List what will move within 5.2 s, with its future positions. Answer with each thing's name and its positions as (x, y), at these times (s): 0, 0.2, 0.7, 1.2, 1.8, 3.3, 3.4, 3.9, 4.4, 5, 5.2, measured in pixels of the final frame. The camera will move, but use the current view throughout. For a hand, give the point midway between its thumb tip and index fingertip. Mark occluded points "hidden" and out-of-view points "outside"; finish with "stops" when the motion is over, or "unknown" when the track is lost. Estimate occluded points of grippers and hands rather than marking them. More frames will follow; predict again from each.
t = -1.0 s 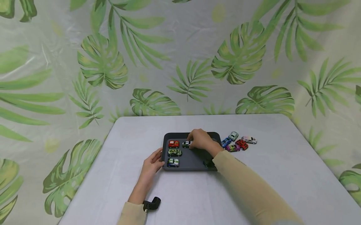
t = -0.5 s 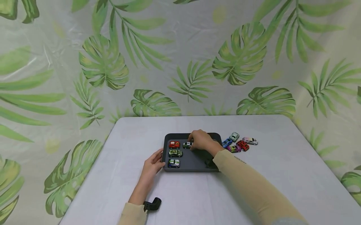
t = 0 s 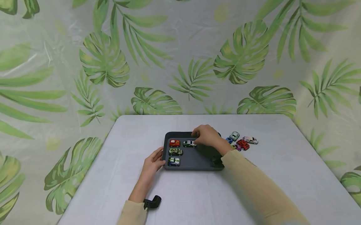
pink and white toy car: (250, 140) (250, 140) (250, 140) hidden hidden (250, 140) (250, 140) (250, 136) (249, 132) (235, 131) (231, 132)
right hand: (195, 139) (198, 135) (214, 132) (230, 133) (245, 131) (254, 141) (254, 141) (255, 137) (253, 132) (241, 132) (237, 133)

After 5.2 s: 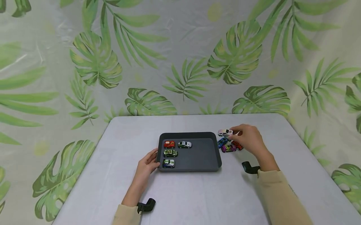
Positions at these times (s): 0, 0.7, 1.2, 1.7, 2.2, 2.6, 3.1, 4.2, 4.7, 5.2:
pink and white toy car: (226, 133) (202, 146) (192, 150) (190, 152) stops
right hand: (231, 133) (207, 146) (197, 149) (195, 150) (193, 151) (193, 151) (193, 151) (214, 139) (228, 135) (238, 134)

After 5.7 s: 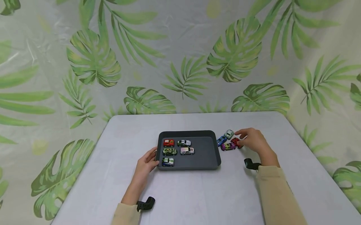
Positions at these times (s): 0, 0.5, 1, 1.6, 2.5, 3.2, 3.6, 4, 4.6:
red toy car: (237, 142) (236, 142) (237, 142) (238, 141) (239, 137) (239, 134) (238, 133) (231, 134) (220, 138)
right hand: (238, 138) (237, 140) (237, 141) (238, 142) (239, 138) (240, 135) (238, 134) (231, 135) (220, 138)

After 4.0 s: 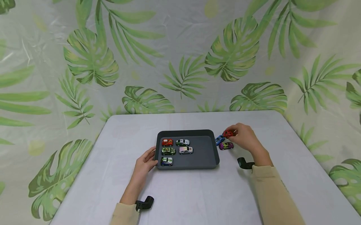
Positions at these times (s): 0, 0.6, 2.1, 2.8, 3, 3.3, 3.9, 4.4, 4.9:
red toy car: (229, 133) (218, 137) (185, 156) (183, 160) stops
right hand: (229, 134) (218, 137) (187, 156) (185, 159) (185, 159) (185, 159) (188, 153) (195, 145) (205, 137)

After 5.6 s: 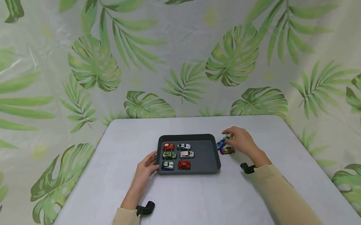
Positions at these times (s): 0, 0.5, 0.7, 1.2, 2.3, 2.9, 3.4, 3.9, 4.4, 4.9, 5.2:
mint green toy car: (228, 137) (228, 137) (228, 137) (228, 138) (235, 140) (233, 136) (225, 134) (216, 135) (210, 140) (206, 143) (204, 144)
right hand: (226, 137) (228, 137) (228, 138) (229, 138) (236, 140) (234, 136) (226, 133) (217, 136) (211, 140) (208, 143) (207, 144)

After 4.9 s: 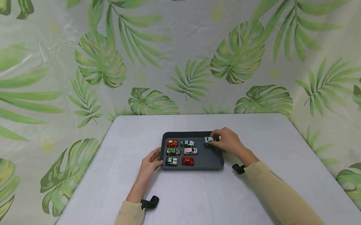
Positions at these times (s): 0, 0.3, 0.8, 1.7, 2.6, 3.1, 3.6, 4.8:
right hand: (212, 140) (210, 141) (209, 143) (209, 142) (223, 136) (232, 142) (232, 147) (233, 147)

